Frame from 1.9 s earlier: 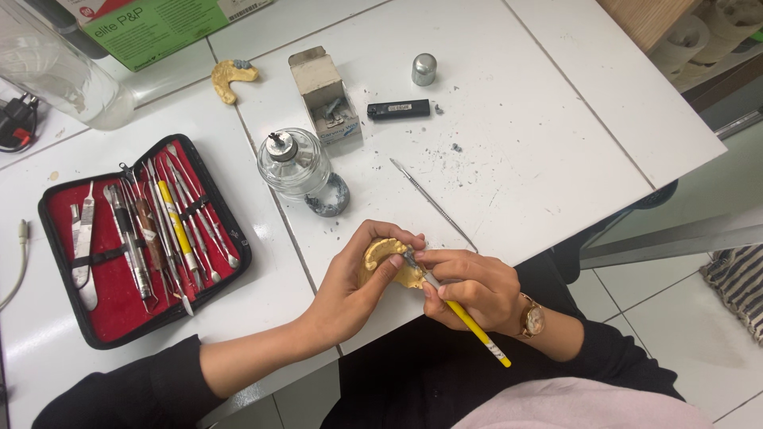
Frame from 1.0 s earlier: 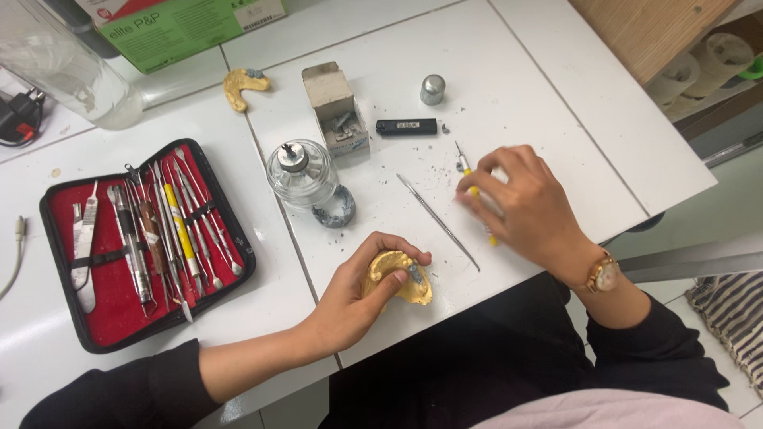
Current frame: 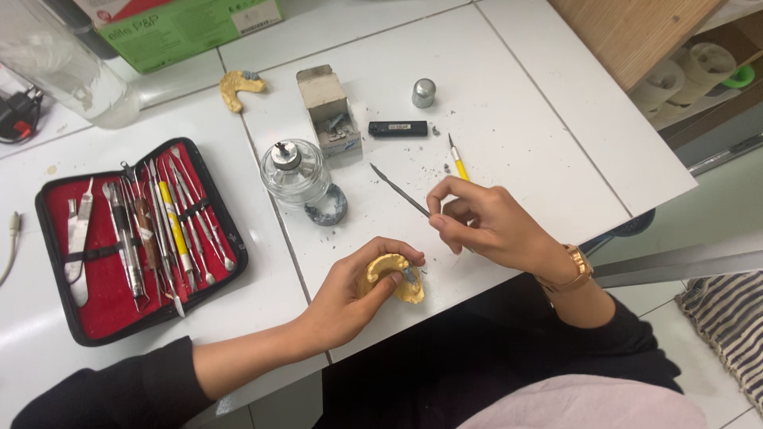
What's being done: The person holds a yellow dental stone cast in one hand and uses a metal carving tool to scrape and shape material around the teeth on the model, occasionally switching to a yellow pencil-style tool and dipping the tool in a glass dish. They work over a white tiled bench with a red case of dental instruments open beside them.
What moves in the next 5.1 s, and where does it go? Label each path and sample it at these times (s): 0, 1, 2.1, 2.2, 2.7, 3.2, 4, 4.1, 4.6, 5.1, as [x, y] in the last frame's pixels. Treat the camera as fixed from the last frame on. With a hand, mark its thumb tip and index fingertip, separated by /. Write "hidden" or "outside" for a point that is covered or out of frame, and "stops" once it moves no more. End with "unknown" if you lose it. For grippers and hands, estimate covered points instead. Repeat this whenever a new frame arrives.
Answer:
metal wax carving tool: [417, 206] [479, 297] [470, 312] stops
right hand: [432, 222]/[436, 219] [433, 285]/[453, 283] [423, 286]/[448, 297] [423, 285]/[447, 296] [424, 285]/[451, 295] [424, 282]/[451, 293] [423, 285]/[446, 291] [425, 283]/[446, 289] [433, 288]/[453, 292] [424, 286]/[452, 293]

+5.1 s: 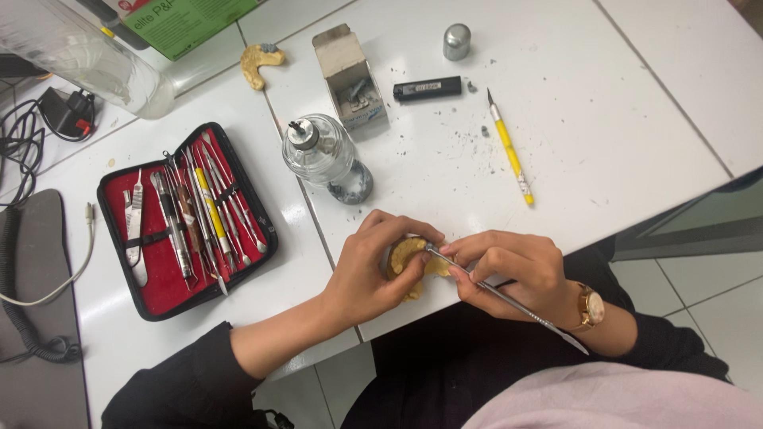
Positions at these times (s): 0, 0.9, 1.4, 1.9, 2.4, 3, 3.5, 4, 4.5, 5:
large yellow dental cast: [416, 262] [412, 258] [414, 263] [408, 261] stops
metal wax carving tool: [505, 298] [498, 293] [503, 296] [497, 304] [481, 295] [486, 297] stops
left hand: [423, 260]/[434, 240] [420, 259]/[432, 238] [422, 261]/[433, 243] [412, 267]/[420, 247] [404, 267]/[414, 247] [405, 268]/[415, 248] stops
right hand: [451, 270]/[482, 279] [448, 270]/[475, 276] [450, 271]/[475, 277] [449, 277]/[464, 274] [441, 269]/[460, 273] [445, 271]/[465, 273] stops

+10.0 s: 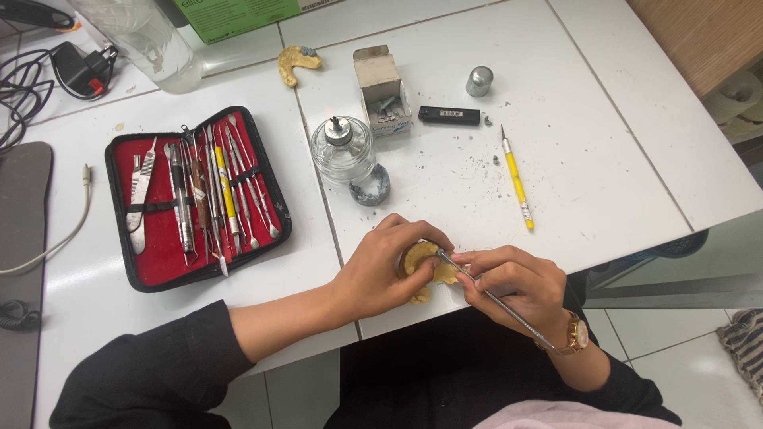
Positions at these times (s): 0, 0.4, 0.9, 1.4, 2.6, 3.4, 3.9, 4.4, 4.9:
metal wax carving tool: [502, 304] [503, 304] [505, 304] [507, 305] [506, 304] [507, 305] [508, 304] [519, 298] [591, 232]
right hand: [460, 280]/[480, 286] [461, 282]/[483, 290] [462, 280]/[485, 287] [463, 280]/[484, 288] [461, 279]/[483, 287] [462, 280]/[484, 288] [463, 283]/[485, 288] [477, 279]/[495, 282] [527, 243]/[526, 235]

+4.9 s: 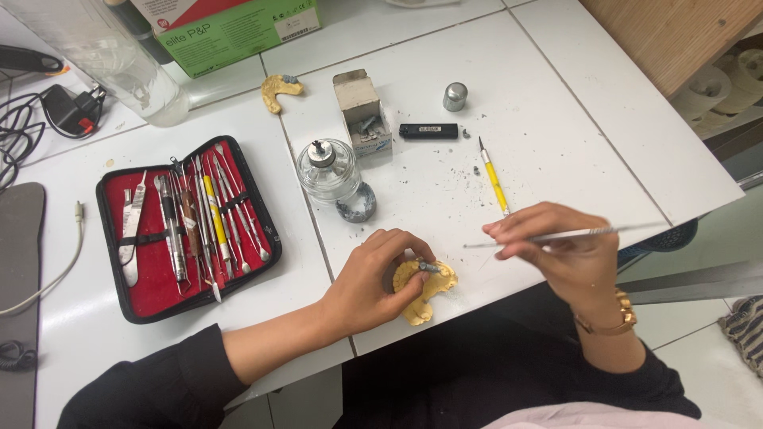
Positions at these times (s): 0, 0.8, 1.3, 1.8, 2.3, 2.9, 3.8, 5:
yellow-handled carving knife: [496, 186] [512, 189] [558, 272] [528, 275] [476, 315] [471, 320] [532, 301] [502, 222]
metal wax carving tool: [563, 236] [443, 222] [443, 222] [443, 222] [443, 222] [443, 222] [443, 222] [443, 179]
left hand: [422, 278]/[426, 259] [424, 336]/[437, 259] [420, 338]/[434, 258] [430, 331]/[438, 249] [434, 336]/[430, 253] [432, 336]/[431, 258] [428, 332]/[439, 257] [420, 318]/[439, 241]
right hand: [506, 250]/[505, 242] [518, 200]/[518, 178] [557, 294]/[549, 287] [514, 289]/[512, 275] [447, 304]/[465, 298] [442, 310]/[456, 313] [490, 283]/[500, 276] [448, 181]/[455, 173]

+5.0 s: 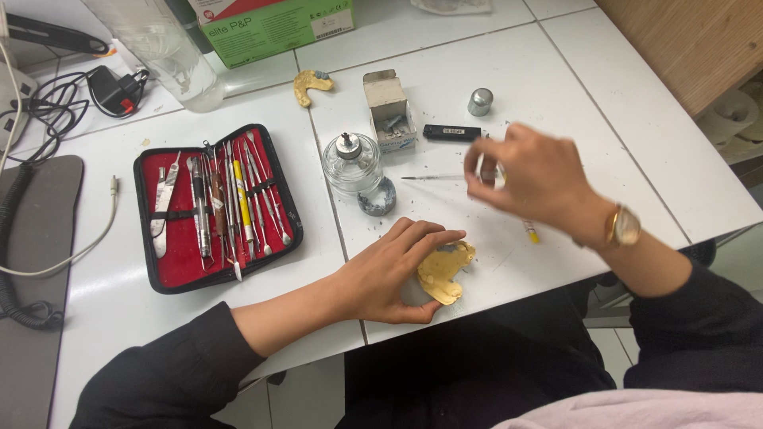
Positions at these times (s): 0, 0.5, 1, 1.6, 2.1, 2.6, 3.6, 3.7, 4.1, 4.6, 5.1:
metal wax carving tool: [465, 178] [410, 105] [410, 112] [410, 110] [407, 113] [435, 117] [490, 244] [489, 244] [492, 243] [490, 242] [491, 233]
curved grey-blue wax piece: [378, 198] [378, 198] [396, 193] [411, 200] [414, 212] [412, 219] [402, 219] [403, 219] [406, 222] [409, 222] [402, 219]
left hand: [434, 309]/[459, 234] [417, 240]/[411, 222] [387, 218]/[387, 203] [384, 225]/[396, 215] [397, 232]/[398, 227] [392, 231]/[412, 218] [390, 224]/[412, 218] [384, 226]/[412, 219] [390, 227]/[414, 221] [389, 229]/[414, 221] [395, 226]/[409, 217]
right hand: [471, 179]/[477, 173] [436, 80]/[432, 97] [426, 90]/[423, 109] [423, 90]/[423, 107] [423, 89]/[422, 107] [467, 95]/[471, 105] [504, 251]/[515, 248] [502, 252]/[511, 250] [502, 246]/[511, 248] [502, 241]/[507, 242] [514, 229]/[526, 234]

